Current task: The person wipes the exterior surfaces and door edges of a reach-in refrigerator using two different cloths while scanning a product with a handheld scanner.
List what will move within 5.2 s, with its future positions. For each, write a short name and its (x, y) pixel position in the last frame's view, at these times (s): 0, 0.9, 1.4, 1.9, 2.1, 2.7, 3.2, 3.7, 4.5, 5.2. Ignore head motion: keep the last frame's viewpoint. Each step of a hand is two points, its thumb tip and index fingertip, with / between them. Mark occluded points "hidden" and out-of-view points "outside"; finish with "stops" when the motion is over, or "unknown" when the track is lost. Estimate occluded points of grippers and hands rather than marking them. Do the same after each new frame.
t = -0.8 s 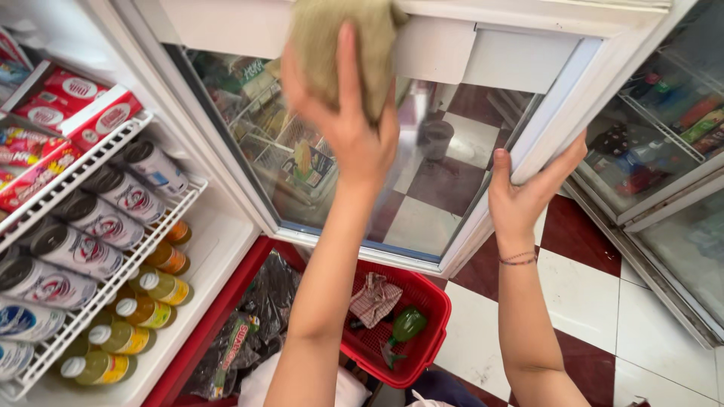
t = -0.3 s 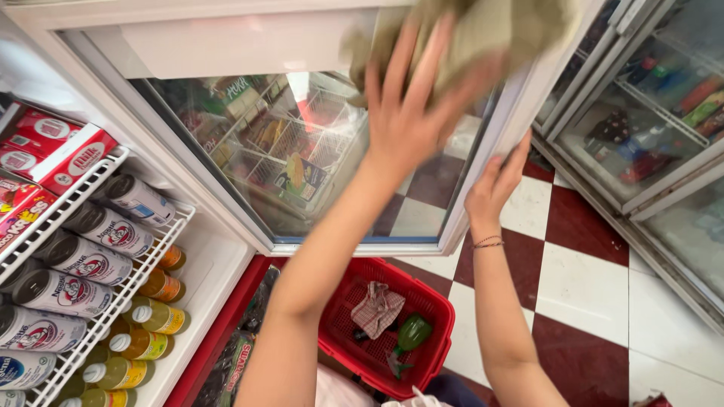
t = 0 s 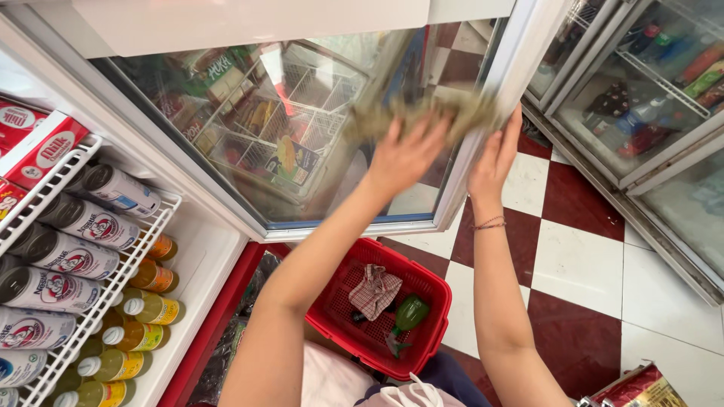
olive green cloth: (421, 116) (380, 104) (361, 132) outside outside (301, 9) (381, 55) (379, 117) (449, 240) (420, 337)
white-framed glass refrigerator door: (317, 102) (392, 62) (411, 51) (419, 24) (414, 29) (420, 47) (433, 41) (425, 75) (337, 187) (375, 254)
left hand: (432, 147)/(445, 123) (381, 116)/(386, 97) (372, 148)/(379, 132) (373, 16)/outside outside (339, 41)/(337, 8) (390, 77)/(387, 52) (386, 148)/(390, 122) (464, 272)/(461, 253) (452, 367)/(441, 362)
right hand: (497, 128)/(515, 98) (510, 130)/(561, 117) (503, 118)/(548, 98) outside outside outside outside (571, 76)/(650, 53) (490, 236)/(509, 205) (454, 368)/(476, 345)

